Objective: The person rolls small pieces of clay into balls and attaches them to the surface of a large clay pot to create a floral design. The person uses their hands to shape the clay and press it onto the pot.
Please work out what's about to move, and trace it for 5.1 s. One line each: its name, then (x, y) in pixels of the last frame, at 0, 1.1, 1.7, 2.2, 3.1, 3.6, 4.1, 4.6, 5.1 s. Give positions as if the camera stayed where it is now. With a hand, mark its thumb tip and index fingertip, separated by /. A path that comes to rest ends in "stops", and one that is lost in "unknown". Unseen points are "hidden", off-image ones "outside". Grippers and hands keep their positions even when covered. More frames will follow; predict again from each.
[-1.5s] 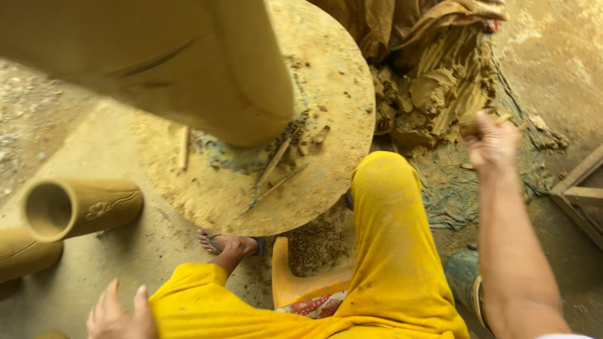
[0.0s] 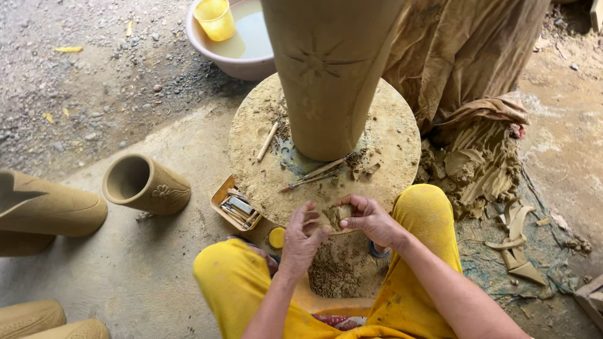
lump of wet clay: (337, 217) (348, 199) (358, 186) (359, 176) (355, 161) stops
small clay ball: hidden hidden (342, 176) (316, 166) (339, 163) (362, 160) (374, 155) (365, 157) (358, 159)
left hand: (332, 228)/(315, 201) (351, 209)/(347, 187) (340, 196)/(340, 190) (312, 191)/(308, 175) (334, 193)/(318, 171) (343, 197)/(343, 155) (368, 200)/(355, 152) (369, 191)/(355, 145) (373, 194)/(365, 151)
right hand: (341, 224)/(332, 206) (356, 194)/(354, 192) (360, 179)/(359, 177) (352, 183)/(356, 166) (364, 177)/(363, 143) (377, 184)/(376, 145) (424, 199)/(409, 146) (383, 191)/(383, 152) (417, 206)/(405, 156)

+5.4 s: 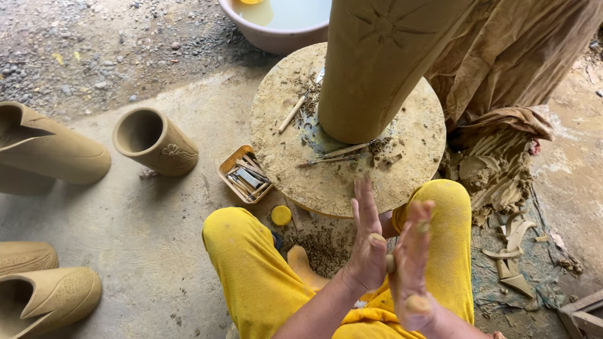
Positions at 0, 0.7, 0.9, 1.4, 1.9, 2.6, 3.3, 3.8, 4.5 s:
lump of wet clay: (366, 191) (366, 191) (366, 191) (371, 193) (369, 192) (359, 206) (360, 207) (368, 192) (370, 190)
small clay ball: (389, 264) (356, 234) (340, 197) (352, 183) (359, 179) stops
left hand: (374, 240)/(366, 178) (337, 238)/(344, 228) (334, 211)/(324, 189) (343, 202)/(330, 168) (346, 195)/(327, 172) (354, 209)/(354, 194) (348, 215)/(348, 202) (311, 193)/(315, 198) (359, 226)/(355, 203)
right hand: (434, 300)/(429, 218) (385, 187)/(390, 166) (373, 199)/(375, 175) (367, 209)/(368, 182) (366, 204)/(365, 188) (363, 215)/(359, 197) (362, 213)/(358, 195) (361, 197)/(367, 181) (391, 257)/(373, 205)

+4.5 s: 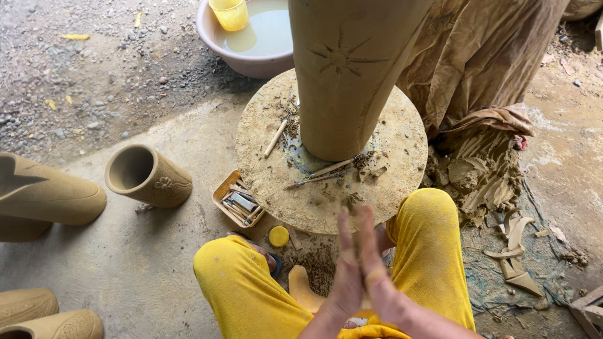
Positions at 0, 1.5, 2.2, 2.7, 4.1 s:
lump of wet clay: (352, 200) (352, 200) (352, 200) (352, 200) (347, 214)
small clay ball: hidden (381, 271) (358, 249) hidden hidden
left hand: (346, 240)/(343, 216) (358, 263)/(347, 195) (324, 230)/(362, 227) (341, 215)/(324, 179) (343, 221)/(343, 206)
right hand: (378, 269)/(356, 218) (413, 276)/(405, 206) (389, 200)/(398, 155) (373, 189)/(390, 156) (347, 214)/(346, 206)

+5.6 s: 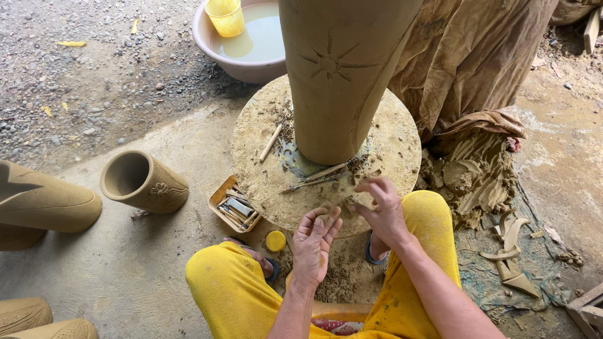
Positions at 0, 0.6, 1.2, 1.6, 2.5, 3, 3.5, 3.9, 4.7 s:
small clay ball: (326, 209) (336, 224) (312, 227) (308, 232) (372, 260) (365, 269) (354, 253) (310, 205) hidden
left hand: (320, 220)/(325, 211) (332, 225)/(333, 216) (298, 219)/(309, 221) (302, 218)/(306, 208) (346, 260)/(339, 196) (350, 255)/(331, 192) (323, 239)/(354, 218) (316, 210)/(297, 185) (322, 207)/(313, 192)
right hand: (348, 208)/(353, 194) (343, 224)/(341, 216) (353, 197)/(357, 175) (357, 200)/(362, 178) (403, 258)/(394, 189) (409, 278)/(390, 204) (368, 224)/(371, 175) (351, 217)/(352, 182) (346, 209)/(344, 187)

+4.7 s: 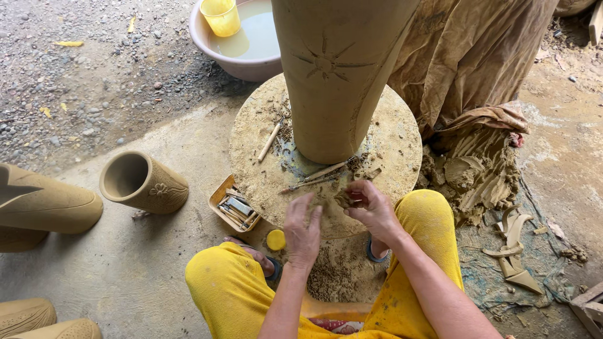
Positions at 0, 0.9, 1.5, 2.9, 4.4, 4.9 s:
lump of wet clay: (345, 199) (342, 215) (356, 197) stops
small clay ball: hidden hidden (319, 220) (368, 251) (352, 246) (297, 199)
left hand: (321, 209)/(311, 193) (344, 225)/(340, 202) (325, 221)/(326, 217) (350, 246)/(336, 190) (321, 217)/(335, 181) (309, 202)/(288, 182)
right hand: (345, 210)/(343, 187) (352, 216)/(343, 203) (348, 205)/(350, 191) (394, 235)/(391, 176) (361, 241)/(365, 190) (350, 194)/(348, 171)

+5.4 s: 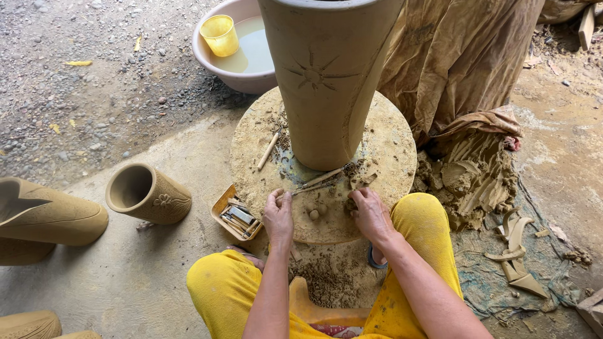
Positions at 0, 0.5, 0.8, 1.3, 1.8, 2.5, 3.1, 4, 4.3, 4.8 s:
lump of wet clay: (352, 204) (339, 211) (337, 216) (339, 217) (345, 218) (356, 196) (340, 193) (340, 193) (340, 193) hidden
small piece of clay: hidden hidden hidden hidden (315, 220) (319, 219) (334, 226) (318, 232) (318, 236) hidden
left hand: (290, 188)/(282, 186) (345, 220)/(339, 201) (339, 220)/(334, 209) (342, 225)/(338, 206) (323, 220)/(323, 212) (320, 223)/(316, 212) (335, 231)/(332, 217) (306, 229)/(323, 223) (311, 233)/(318, 222) (313, 229)/(315, 196)
right hand: (356, 211)/(347, 191) (342, 217)/(339, 202) (342, 223)/(339, 209) (344, 217)/(340, 205) (344, 216)/(340, 205) (351, 200)/(348, 191) (347, 227)/(344, 219) (405, 150)/(402, 164) (444, 147)/(422, 162) (343, 246)/(336, 191)

